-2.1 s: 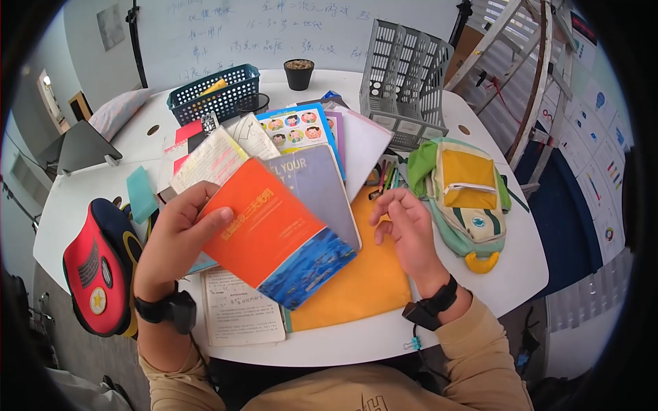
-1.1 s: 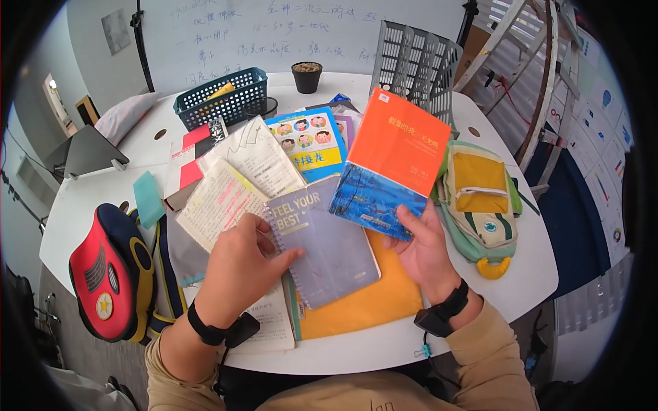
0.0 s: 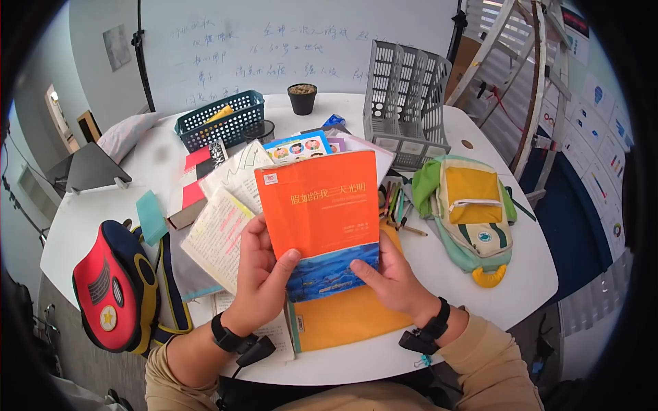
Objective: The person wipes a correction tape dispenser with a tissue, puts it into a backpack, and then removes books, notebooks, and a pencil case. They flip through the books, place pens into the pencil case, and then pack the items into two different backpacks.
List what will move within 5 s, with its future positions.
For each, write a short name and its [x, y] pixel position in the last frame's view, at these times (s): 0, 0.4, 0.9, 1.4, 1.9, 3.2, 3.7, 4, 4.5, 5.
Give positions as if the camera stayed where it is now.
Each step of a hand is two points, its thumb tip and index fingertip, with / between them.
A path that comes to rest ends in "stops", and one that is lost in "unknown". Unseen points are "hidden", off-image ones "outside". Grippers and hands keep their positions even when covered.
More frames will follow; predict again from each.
orange and blue paperback book: [324, 226] [330, 228] [387, 187] [374, 193] [349, 219] [337, 237] [343, 249] [339, 280] [365, 220] [356, 236]
gray-purple spiral notebook: hidden hidden hidden hidden [307, 223] [282, 236] [284, 239] [336, 264] [308, 251] [304, 244]
coverless book with pink and yellow highlighting: [224, 236] [224, 236] [248, 256] [248, 258] [259, 240] [324, 174] [331, 198] [334, 253] [377, 151] [362, 166]
coverless book with a black zigzag scribble: [242, 175] [242, 175] [242, 175] [242, 175] [242, 175] [242, 175] [242, 175] [242, 175] [256, 210] [263, 202]
left hand: [296, 254]/[277, 209] [300, 256]/[280, 210] [223, 226]/[194, 192] [219, 249]/[202, 222] [234, 210]/[233, 196] [305, 271]/[280, 211] [306, 279]/[278, 213] [296, 294]/[307, 249] [257, 233]/[216, 206] [256, 225]/[245, 202]
right hand: [353, 265]/[351, 230] [355, 262]/[345, 243] [403, 222]/[393, 203] [394, 226]/[383, 208] [380, 235]/[356, 226] [354, 266]/[351, 237] [352, 271]/[354, 236] [348, 290]/[340, 271] [385, 244]/[386, 216] [381, 247]/[376, 219]

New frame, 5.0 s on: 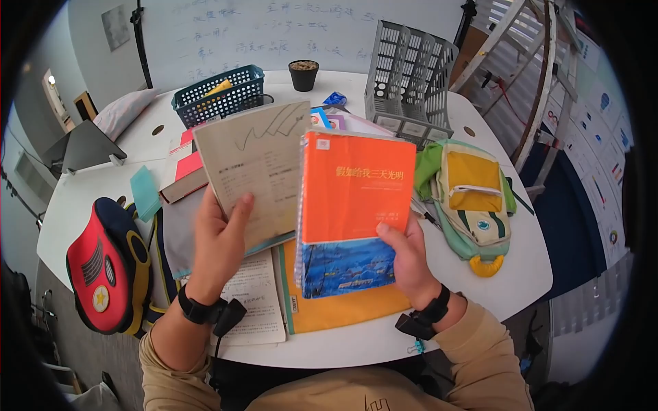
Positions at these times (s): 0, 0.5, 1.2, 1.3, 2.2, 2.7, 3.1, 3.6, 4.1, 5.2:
orange and blue paperback book: [355, 214] [354, 236] [340, 260] [348, 260] [345, 266] [354, 244] [395, 208] [405, 198] [403, 203] [355, 291]
gray-purple spiral notebook: [300, 221] [286, 235] [335, 240] [342, 241] [339, 249] [289, 234] [341, 183] [366, 166] [361, 183] [344, 273]
coverless book with pink and yellow highlighting: [368, 138] [353, 153] [336, 228] [344, 230] [339, 237] [359, 182] hidden hidden hidden [348, 263]
coverless book with a black zigzag scribble: [259, 175] [262, 186] [332, 213] [341, 220] [337, 229] [364, 179] hidden hidden hidden [340, 259]
coverless book with handwritten notes: [250, 300] [250, 300] [250, 300] [250, 300] [250, 300] [250, 300] [259, 344] outside [327, 192] [340, 247]
left hand: [251, 199]/[240, 175] [273, 236]/[268, 197] [321, 288]/[326, 249] [323, 287]/[328, 244] [308, 286]/[290, 214] [228, 317]/[199, 297] [200, 293]/[197, 297] [172, 332]/[177, 291] [278, 203]/[273, 181] [335, 308]/[306, 242]
right hand: [380, 226]/[376, 198] [375, 261]/[380, 223] [356, 267]/[378, 214] [353, 269]/[368, 221] [338, 280]/[338, 249] [354, 259]/[360, 229] [395, 217]/[393, 200] [425, 198]/[410, 182] [426, 205]/[416, 184] [351, 304]/[364, 233]

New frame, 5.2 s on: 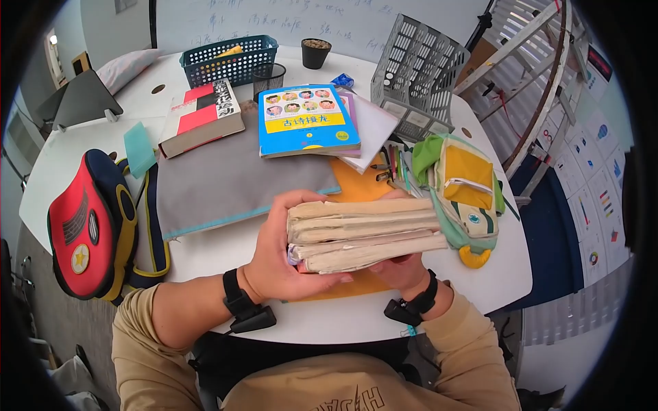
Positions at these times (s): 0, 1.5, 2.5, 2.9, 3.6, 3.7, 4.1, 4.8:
orange and blue paperback book: [365, 257] [360, 240] [362, 244] [322, 194] [315, 197] [308, 203] [244, 214] [218, 219]
gray-purple spiral notebook: [355, 238] [355, 215] [361, 220] hidden hidden hidden [290, 217] hidden
coverless book with pink and yellow highlighting: [360, 228] [358, 200] [362, 211] [364, 204] [367, 192] [363, 197] [339, 220] [302, 228]
coverless book with a black zigzag scribble: [360, 218] [358, 188] [363, 201] hidden hidden hidden hidden hidden
coverless book with handwritten notes: [360, 207] [361, 174] [368, 190] hidden hidden hidden hidden hidden
left hand: [341, 276]/[322, 201] [346, 265]/[318, 193] [348, 264]/[339, 213] [309, 180]/[305, 165] [279, 163]/[312, 170] [275, 163]/[315, 171] [296, 206]/[334, 204] [283, 213]/[323, 212]
right hand: [358, 272]/[377, 201] [362, 270]/[377, 198] [356, 257]/[355, 223] [360, 228]/[359, 192] [369, 235]/[355, 204] [370, 229]/[349, 203] [359, 248]/[333, 227] [358, 258]/[332, 239]

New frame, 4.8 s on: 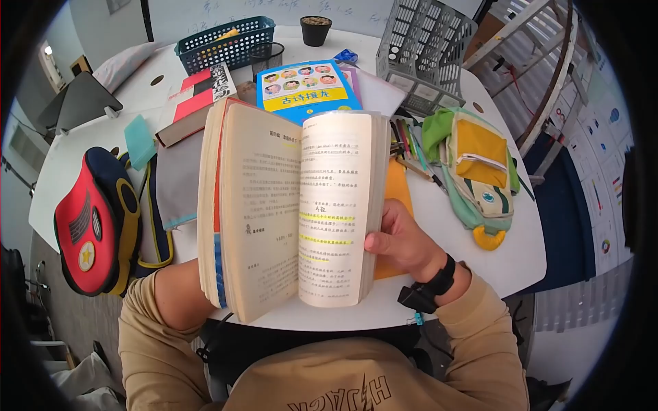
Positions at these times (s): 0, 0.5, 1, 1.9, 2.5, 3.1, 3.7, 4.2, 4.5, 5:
orange and blue paperback book: [211, 206] [208, 205] [211, 204] [212, 204] [211, 200] [212, 203] [329, 199] [363, 218] [363, 223] [355, 179]
gray-purple spiral notebook: hidden hidden hidden hidden hidden hidden hidden [358, 199] [359, 205] [392, 141]
coverless book with pink and yellow highlighting: [300, 211] [297, 215] [299, 217] [304, 214] [306, 213] [309, 214] [339, 199] [361, 188] [360, 192] [362, 109]
coverless book with a black zigzag scribble: hidden hidden hidden hidden hidden hidden hidden [362, 176] [361, 180] [364, 100]
coverless book with handwritten notes: hidden hidden hidden hidden hidden hidden hidden [363, 162] [360, 166] [365, 91]
left hand: [275, 196]/[323, 192] [272, 193]/[320, 193] [273, 197]/[321, 198] [286, 191]/[330, 198] [287, 190]/[330, 201] [286, 187]/[330, 201] [277, 145]/[315, 156] [342, 243]/[321, 181] [350, 249]/[321, 179] [306, 176]/[310, 142]
right hand: [362, 242]/[335, 221] [363, 241]/[338, 218] [364, 250]/[337, 204] [362, 253]/[336, 193] [367, 247]/[341, 186] [372, 247]/[344, 187] [428, 219]/[362, 169] [377, 236]/[364, 212] [359, 239]/[349, 208] [362, 224]/[374, 169]

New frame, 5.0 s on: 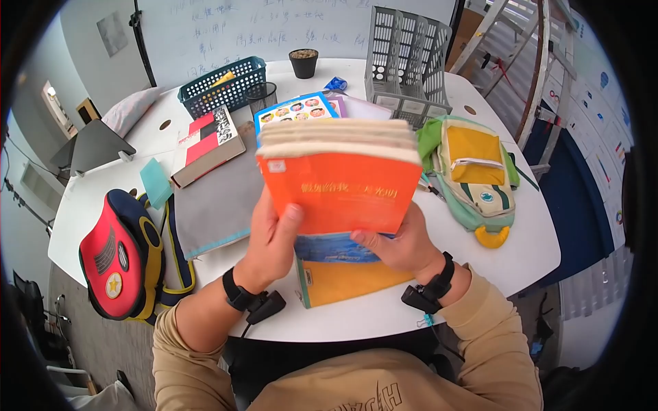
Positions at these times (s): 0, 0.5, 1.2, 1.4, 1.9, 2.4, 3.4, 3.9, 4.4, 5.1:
orange and blue paperback book: [341, 200] [434, 128] [421, 134] [422, 133] [392, 150] [373, 171] [356, 213] [374, 227] [377, 226] [342, 193]
gray-purple spiral notebook: [374, 162] [392, 104] [379, 111] [380, 110] [339, 139] [316, 166] [351, 180] [365, 207] [367, 203] [281, 182]
coverless book with pink and yellow highlighting: [339, 140] hidden hidden hidden hidden hidden [347, 172] [365, 198] [365, 196] hidden
coverless book with a black zigzag scribble: [339, 132] hidden hidden hidden hidden hidden [345, 162] [362, 190] [364, 188] hidden
coverless book with handwritten notes: [339, 123] hidden hidden hidden hidden hidden [342, 154] [360, 180] [361, 179] hidden
blue children's book with cartoon faces: [296, 111] [304, 129] [288, 135] [267, 127] [316, 133] [311, 138] [347, 136] [361, 166] [362, 167] [332, 121]
left hand: [297, 203]/[300, 174] [288, 151]/[269, 158] [256, 160]/[244, 156] [235, 151]/[225, 144] [302, 181]/[292, 147] [344, 233]/[310, 168] [343, 242]/[322, 186] [351, 251]/[336, 190] [356, 253]/[333, 190] [336, 202]/[315, 176]
right hand: [353, 238]/[360, 189] [448, 143]/[435, 129] [436, 147]/[425, 135] [436, 148]/[427, 133] [412, 175]/[403, 154] [380, 202]/[378, 177] [364, 239]/[366, 189] [374, 236]/[430, 149] [370, 234]/[409, 170] [366, 219]/[368, 162]

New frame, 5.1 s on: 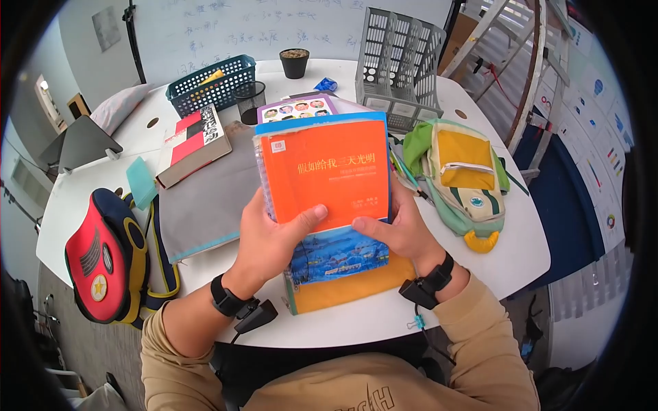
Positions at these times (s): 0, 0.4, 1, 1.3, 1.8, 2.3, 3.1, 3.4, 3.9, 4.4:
orange and blue paperback book: [329, 197] [361, 167] [396, 142] [371, 160] [348, 185] [342, 218] [348, 244] [350, 242] [350, 241] [305, 195]
gray-purple spiral notebook: [266, 185] [304, 168] [350, 126] [315, 155] [286, 177] [268, 213] [340, 220] [341, 218] [343, 220] hidden
coverless book with pink and yellow highlighting: hidden hidden hidden hidden hidden [333, 166] [341, 209] [343, 208] [345, 214] hidden
coverless book with a black zigzag scribble: hidden hidden hidden hidden hidden [332, 158] [340, 199] [342, 199] [342, 207] hidden
coverless book with handwritten notes: hidden hidden hidden hidden hidden [328, 150] [339, 189] [340, 190] [342, 200] hidden
blue children's book with cartoon faces: [321, 122] [295, 163] [312, 110] [320, 84] [335, 101] [336, 142] [341, 180] [342, 180] [345, 191] [356, 160]
purple children's book with cartoon faces: [298, 111] [298, 111] [286, 144] [284, 155] [271, 157] [335, 132] [338, 167] [340, 169] [343, 180] [289, 119]
left hand: [323, 207]/[301, 180] [261, 165]/[252, 154] [268, 177]/[266, 156] [282, 190]/[276, 149] [312, 231]/[284, 165] [312, 245]/[283, 176] [328, 264]/[281, 189] [332, 266]/[285, 192] [331, 260]/[301, 201] [266, 189]/[266, 167]
right hand: [354, 225]/[357, 165] [387, 187]/[382, 156] [421, 159]/[405, 142] [394, 181]/[394, 154] [363, 219]/[371, 176] [352, 245]/[360, 194] [358, 264]/[378, 187] [359, 265]/[386, 183] [351, 261]/[377, 187] [349, 247]/[344, 180]

